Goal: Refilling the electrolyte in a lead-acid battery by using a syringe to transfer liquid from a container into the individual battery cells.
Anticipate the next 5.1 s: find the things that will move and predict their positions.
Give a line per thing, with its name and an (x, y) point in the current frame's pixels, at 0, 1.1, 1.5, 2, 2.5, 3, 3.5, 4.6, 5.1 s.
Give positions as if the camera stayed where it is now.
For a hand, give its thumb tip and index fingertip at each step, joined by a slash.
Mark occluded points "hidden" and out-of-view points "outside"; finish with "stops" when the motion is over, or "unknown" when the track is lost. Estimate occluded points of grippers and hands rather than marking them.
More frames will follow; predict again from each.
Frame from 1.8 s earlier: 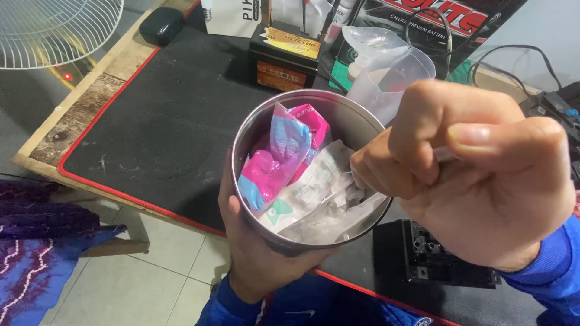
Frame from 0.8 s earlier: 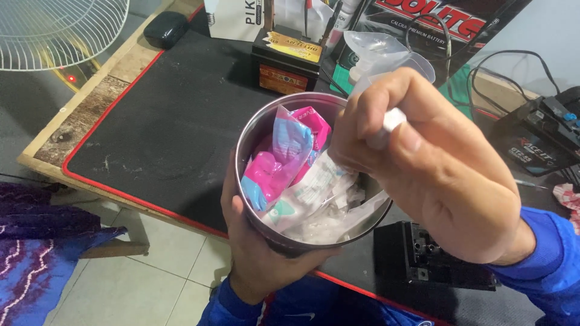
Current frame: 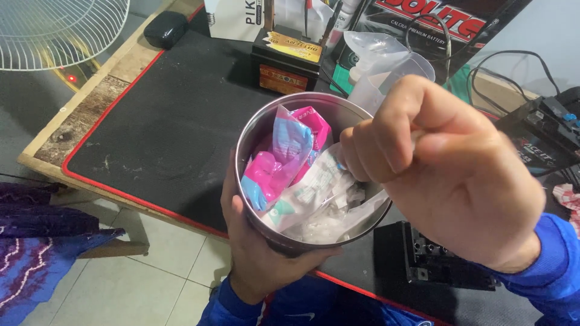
clear plastic syringe with white plunger: (412, 140) (393, 154) (411, 173) (398, 170) (384, 186) (394, 192) (381, 187) (387, 188) (399, 199)
left hand: (339, 249)/(234, 201) (375, 164)/(373, 161) (385, 181)/(388, 175) (378, 175)/(377, 184) (385, 180)/(378, 185) (336, 167)/(378, 181) (371, 176)/(377, 175) (377, 180)/(379, 182) (366, 179)/(371, 188)
right hand: (415, 151)/(405, 158) (405, 145)/(377, 171) (457, 181)/(421, 176) (394, 168)/(409, 170) (419, 161)/(398, 194) (431, 206)/(443, 209) (418, 188)/(449, 209) (392, 191)/(407, 165) (426, 180)/(446, 189)

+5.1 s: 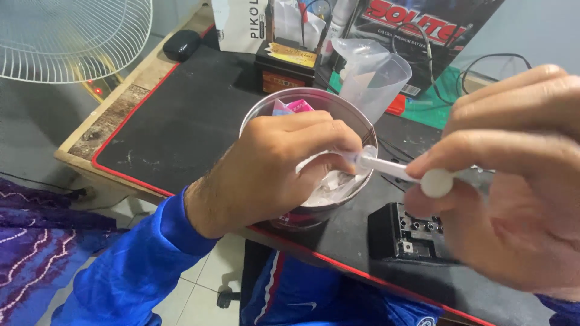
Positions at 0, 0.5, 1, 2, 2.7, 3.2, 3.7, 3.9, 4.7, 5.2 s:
clear plastic syringe with white plunger: (372, 162) (370, 160) (350, 166) (366, 162) (361, 168) (375, 170) (377, 181) (371, 175) (375, 181) (369, 175)
left hand: (349, 153)/(350, 156) (331, 147)/(350, 154) (351, 154)/(346, 163) (355, 161)/(341, 164) (356, 161)/(347, 170) (359, 166)/(351, 167) (356, 169)/(349, 168) (349, 163)/(345, 167) (355, 168)/(346, 172) (359, 169)/(348, 173)
right hand: (389, 143)/(402, 148) (377, 157)/(393, 167) (357, 175)/(355, 185) (389, 172)/(386, 171) (371, 170)/(387, 184) (381, 181)/(391, 189) (398, 187)/(394, 193) (394, 183)/(391, 185) (386, 192)/(393, 198) (401, 187)/(403, 193)

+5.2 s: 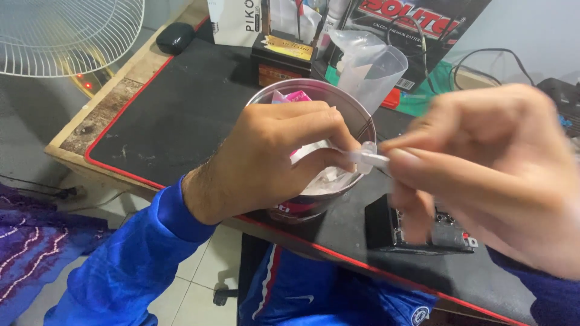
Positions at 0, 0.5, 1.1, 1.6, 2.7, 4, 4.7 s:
clear plastic syringe with white plunger: (367, 158) (369, 155) (445, 165) outside (543, 195) (515, 196) (486, 200)
left hand: (356, 154)/(347, 157) (361, 153)/(347, 153) (439, 142)/(444, 147) (543, 226)/(554, 195) (460, 198)/(463, 189) (453, 203)/(456, 184) (461, 206)/(468, 201)
right hand: (399, 166)/(401, 173) (397, 163)/(397, 163) (422, 183)/(448, 159) outside (560, 190)/(538, 190) (544, 190)/(519, 189) (525, 192)/(488, 198)

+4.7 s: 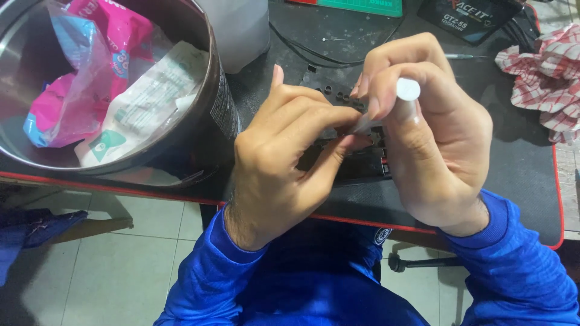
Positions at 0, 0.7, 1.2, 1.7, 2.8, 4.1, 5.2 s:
clear plastic syringe with white plunger: (372, 118) (366, 120) (371, 116) (374, 115) (373, 117) (377, 108) (359, 120)
left hand: (352, 132)/(353, 124) (348, 133)/(346, 129) (349, 137)/(349, 131) (351, 131)/(359, 119) (354, 133)/(356, 128) (357, 139)/(373, 151) (358, 162)/(382, 123)
right hand: (407, 98)/(372, 115) (399, 91)/(370, 114) (409, 78)/(376, 95) (396, 98)/(363, 72) (401, 92)/(385, 90) (413, 51)/(395, 70) (375, 82)/(369, 80)

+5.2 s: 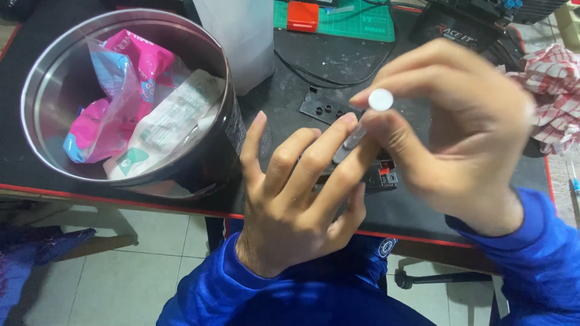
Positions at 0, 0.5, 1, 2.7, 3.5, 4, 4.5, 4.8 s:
clear plastic syringe with white plunger: (356, 135) (354, 142) (370, 145) (220, 45) (162, 48) (148, 63) (135, 78) (171, 77)
left hand: (357, 171)/(376, 137) (248, 233)/(207, 250) (109, 217)/outside (95, 99)/(51, 42) (161, 97)/(138, 78) (148, 79)/(127, 80) (149, 99)/(128, 88) (154, 97)/(159, 101)
right hand: (367, 103)/(363, 101) (379, 120)/(354, 125) (377, 145)/(376, 129) (269, 65)/(294, 56) (146, 59)/(136, 47) (71, 11)/(106, 41) (118, 43)/(119, 59) (170, 25)/(168, 24)

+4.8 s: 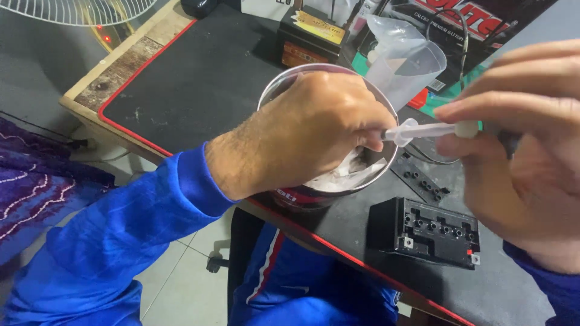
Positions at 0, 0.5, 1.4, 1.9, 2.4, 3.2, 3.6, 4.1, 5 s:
clear plastic syringe with white plunger: (412, 132) (398, 137) (405, 147) (396, 142) (404, 141) (395, 143) (400, 154) (419, 157) (422, 164)
left hand: (370, 133)/(382, 140) (365, 127)/(374, 144) (362, 126)/(386, 142) (381, 133)/(387, 141) (379, 137)/(391, 143) (362, 125)/(374, 150) (349, 128)/(373, 154) (347, 127)/(386, 146) (362, 127)/(388, 151)
right hand: (452, 110)/(448, 107) (408, 134)/(420, 122) (416, 156)/(437, 139) (388, 142)/(411, 133) (421, 130)/(447, 144) (400, 142)/(422, 155) (421, 170)/(415, 172) (498, 187)/(479, 165) (496, 200)/(482, 188)

